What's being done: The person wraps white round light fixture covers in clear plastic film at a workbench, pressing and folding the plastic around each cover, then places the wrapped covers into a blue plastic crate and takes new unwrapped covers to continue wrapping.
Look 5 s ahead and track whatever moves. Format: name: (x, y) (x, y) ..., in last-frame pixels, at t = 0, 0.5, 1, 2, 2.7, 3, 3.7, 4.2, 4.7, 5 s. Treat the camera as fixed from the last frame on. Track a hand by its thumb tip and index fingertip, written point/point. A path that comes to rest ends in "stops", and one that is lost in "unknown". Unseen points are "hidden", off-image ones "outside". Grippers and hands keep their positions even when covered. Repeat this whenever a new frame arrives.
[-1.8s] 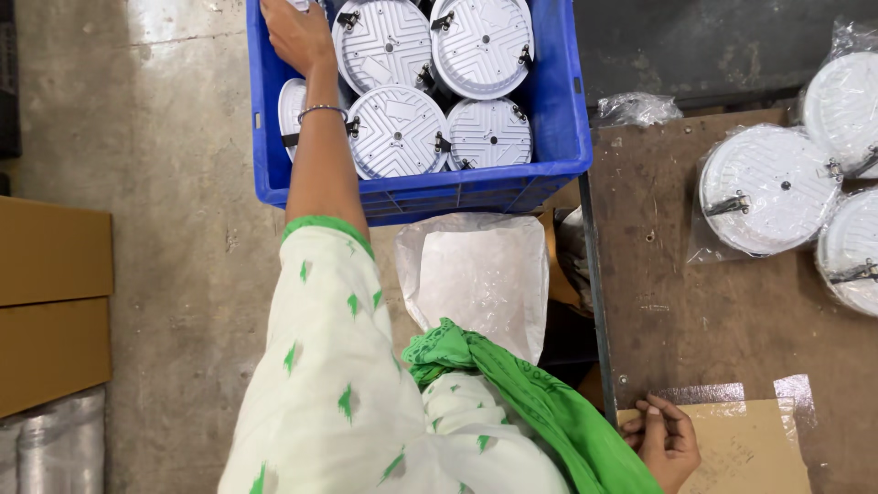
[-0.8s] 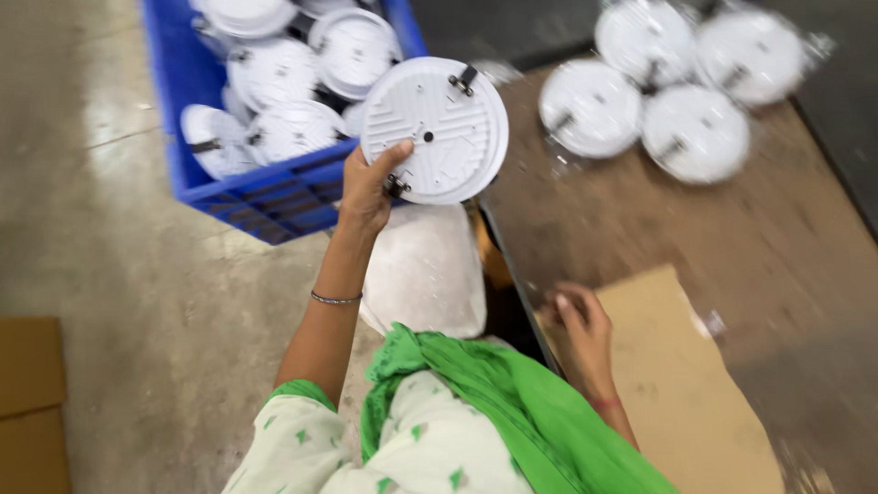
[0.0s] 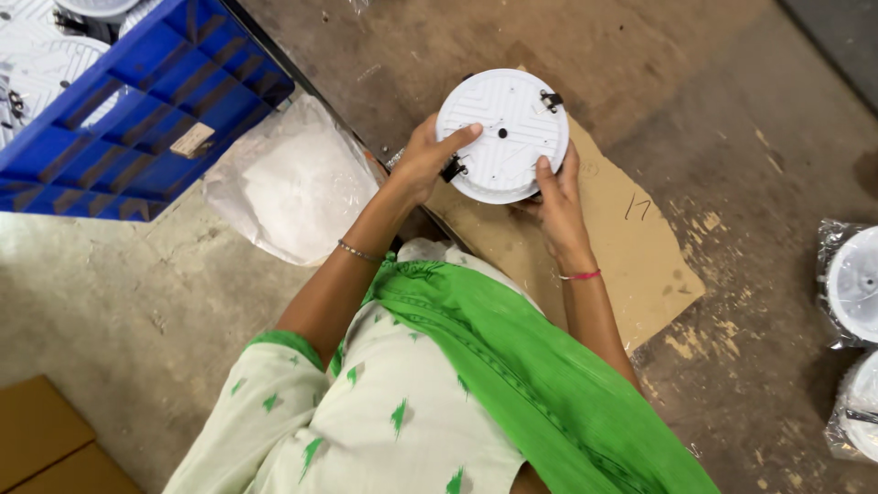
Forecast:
white round light cover with black clips: (502, 134) (542, 131) (597, 142) (630, 159) (623, 157) (679, 74) (641, 78) stops
white round light cover with black clips: hidden hidden (509, 94) (382, 61) (428, 57) (505, 47) (502, 31) stops
left hand: (475, 127)/(476, 113) (496, 103)/(506, 108) (470, 77)/(481, 85) (434, 70)/(450, 70) (431, 78)/(450, 82) (472, 25)/(463, 28) (267, 186)/(245, 178) (374, 208)/(364, 220) (370, 208)/(357, 224) (377, 194)/(368, 214)
right hand: (543, 160)/(557, 133) (582, 150)/(588, 130) (645, 168)/(638, 152) (666, 194)/(659, 168) (666, 189)/(661, 166) (663, 117)/(694, 101) (581, 144)/(587, 109) (467, 200)/(462, 196) (459, 204)/(452, 199) (465, 219)/(456, 212)

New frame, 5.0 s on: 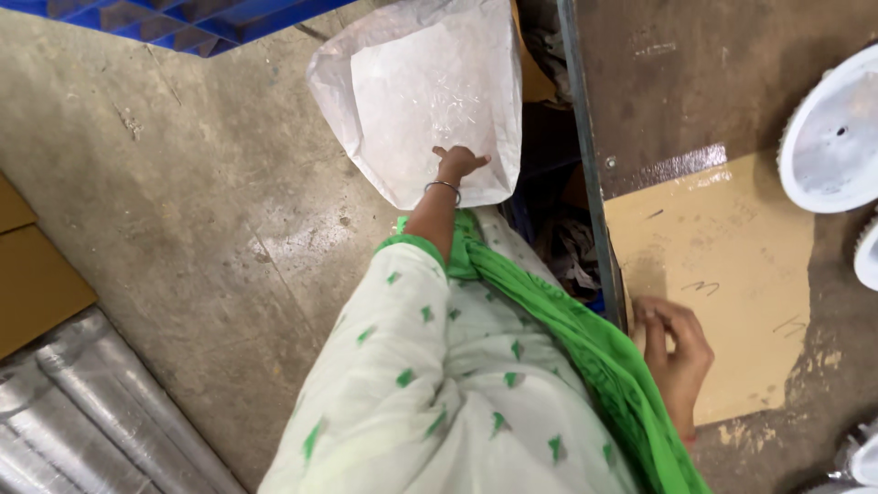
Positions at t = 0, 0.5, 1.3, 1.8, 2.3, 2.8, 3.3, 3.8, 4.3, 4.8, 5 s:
white round light cover with black clips: (868, 255) (868, 255) (868, 255) (868, 255) (868, 255) (868, 255) (868, 255) (868, 255) (868, 255) outside (847, 427)
clear plastic bag: (456, 113) (460, 97) (647, 176) (726, 235) (775, 280) (703, 326) (659, 249) (671, 273) (686, 277) (661, 248) (666, 247)
left hand: (500, 154)/(473, 164) (443, 133)/(442, 104) (663, 187)/(661, 188) (741, 234)/(775, 244) (718, 410)/(819, 444) (748, 275)/(756, 228) (661, 183)/(647, 174) (693, 276)/(728, 221) (724, 380)/(794, 329) (687, 307)/(770, 293) (700, 302)/(768, 290)
right hand: (653, 314)/(648, 303) (648, 314)/(645, 304) (647, 243)/(677, 220) (768, 313)/(792, 313) (772, 318)/(813, 280) (695, 338)/(790, 272) (628, 329)/(738, 300) (662, 376)/(671, 358) (826, 257)/outside outside (872, 468)/(877, 457)

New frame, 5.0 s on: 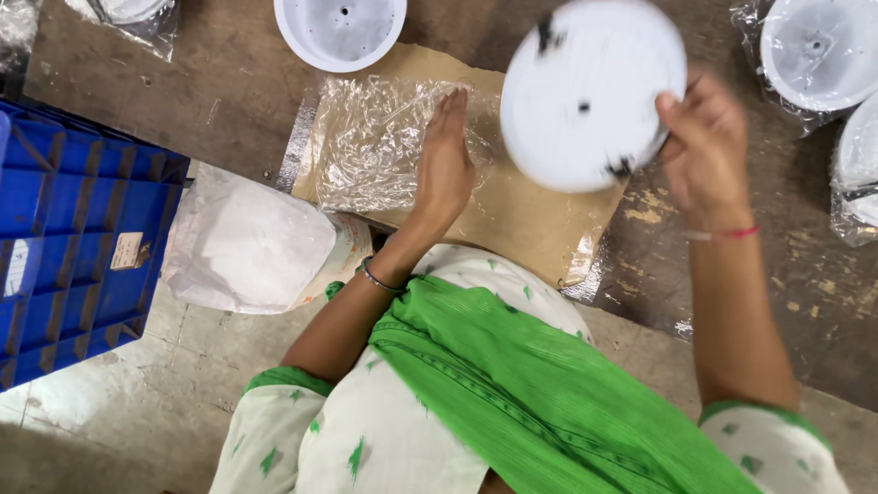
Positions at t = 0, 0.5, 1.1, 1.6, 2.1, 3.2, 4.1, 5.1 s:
white round light cover with black clips: (593, 96) (535, 209) (547, 177) (514, 202) (517, 187) (530, 161) (495, 135) (465, 138)
clear plastic bag: (398, 145) (426, 129) (453, 172) (440, 161) (458, 122) (496, 78) (475, 130) (484, 153)
left hand: (451, 147)/(460, 90) (514, 168)/(543, 133) (504, 166)/(530, 125) (520, 148)/(540, 146) (465, 152)/(498, 131) (471, 193)/(472, 176) (577, 176)/(583, 167) (488, 202)/(515, 186)
right hand: (657, 94)/(657, 80) (590, 185)/(577, 174) (594, 206)/(587, 190) (558, 211)/(566, 148) (565, 207)/(573, 138) (579, 187)/(596, 138) (556, 170)/(554, 155) (543, 214)/(566, 190)

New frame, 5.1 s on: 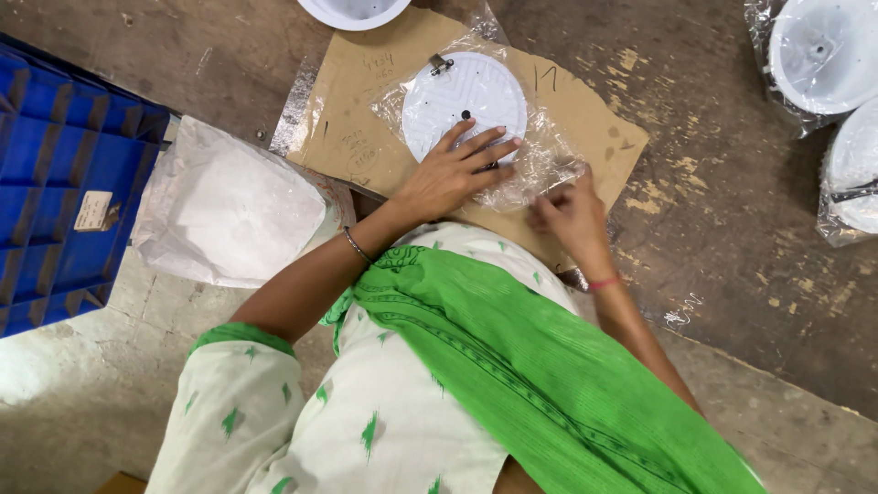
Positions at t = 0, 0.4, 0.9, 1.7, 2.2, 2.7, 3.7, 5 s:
white round light cover with black clips: (465, 113) (493, 125) (476, 186) (484, 193) (486, 194) (481, 205) (506, 213) (518, 220)
clear plastic bag: (483, 130) (522, 102) (481, 151) (478, 162) (479, 168) (478, 183) (509, 201) (519, 217)
left hand: (483, 180)/(512, 166) (456, 115)/(472, 76) (424, 81)/(483, 80) (464, 136)/(477, 126) (486, 152)/(481, 144) (473, 157)/(458, 140) (523, 172)/(504, 161) (510, 189)/(511, 172)
right hand: (536, 197)/(559, 175) (607, 148)/(611, 130) (525, 141)/(510, 116) (510, 168)/(503, 147) (505, 168)/(500, 138) (504, 169)/(510, 158) (533, 171)/(504, 142) (527, 165)/(511, 162)

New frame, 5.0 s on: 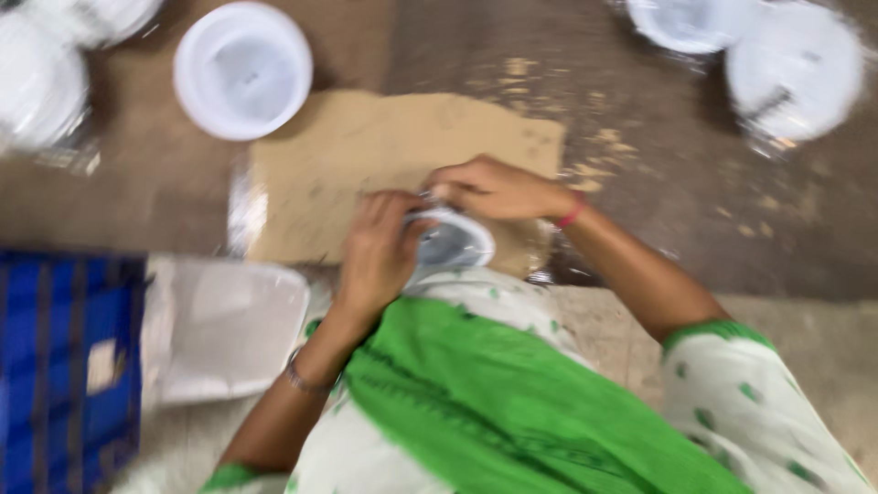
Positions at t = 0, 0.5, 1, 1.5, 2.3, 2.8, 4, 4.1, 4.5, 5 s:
white round light cover with black clips: (446, 243) (432, 233) (393, 195) (333, 207) outside outside outside outside outside hidden
white round light cover with black clips: (243, 71) (243, 71) (243, 71) (243, 71) (243, 71) (243, 71) (224, 51) (227, 56) (213, 55) (332, 83)
clear plastic bag: (446, 240) (434, 230) (392, 189) (346, 203) outside outside outside outside outside hidden
left hand: (428, 219)/(421, 205) (405, 205)/(408, 173) (352, 155)/(343, 139) (306, 182)/(324, 183) (106, 256)/(112, 238) (102, 294)/(112, 283) (169, 321)/(171, 317) (193, 323)/(191, 324) (267, 322)/(240, 332) (266, 307)/(266, 306)
right hand: (434, 193)/(423, 195) (418, 221)/(413, 192) (461, 168)/(452, 123) (392, 179)/(367, 146) outside outside (244, 38)/(237, 24) (248, 42)/(243, 29) (232, 79)/(215, 28) (358, 132)/(348, 112)

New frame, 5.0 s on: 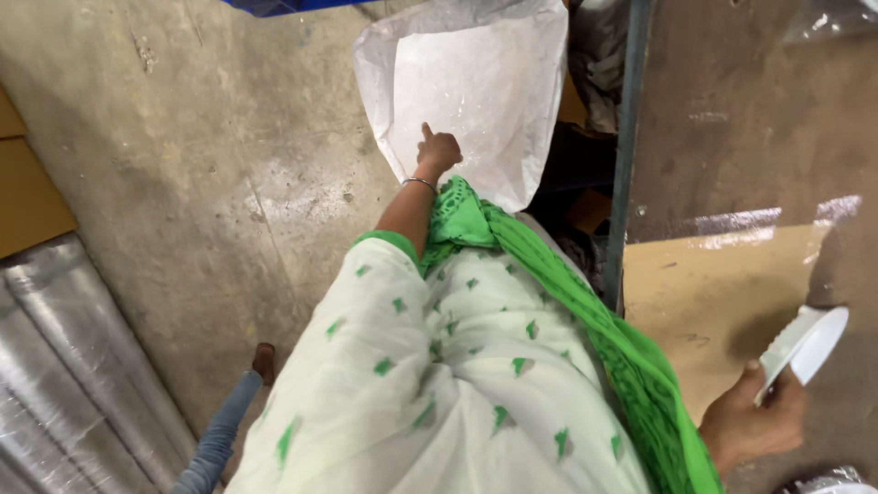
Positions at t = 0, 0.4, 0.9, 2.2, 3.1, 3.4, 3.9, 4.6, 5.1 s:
white round light cover with black clips: (804, 351) (780, 372) (753, 379) stops
clear plastic bag: hidden (467, 113) (472, 94) (729, 330) (683, 233) (688, 226) (694, 235) (691, 222) (693, 218)
left hand: (465, 155)/(460, 144) (479, 139)/(450, 105) (461, 83)/(456, 44) (677, 492)/outside (704, 85)/(685, 76) (699, 140)/(687, 128) (714, 139)/(687, 126) (668, 129)/(680, 123) (681, 126)/(667, 118)
right hand: (750, 383)/(773, 375) (717, 376)/(761, 375) (661, 253)/(695, 221) (688, 346)/(814, 304) (613, 293)/(712, 271) (618, 289)/(713, 267) (620, 291)/(707, 274) (627, 292)/(709, 275) (624, 292)/(700, 273)

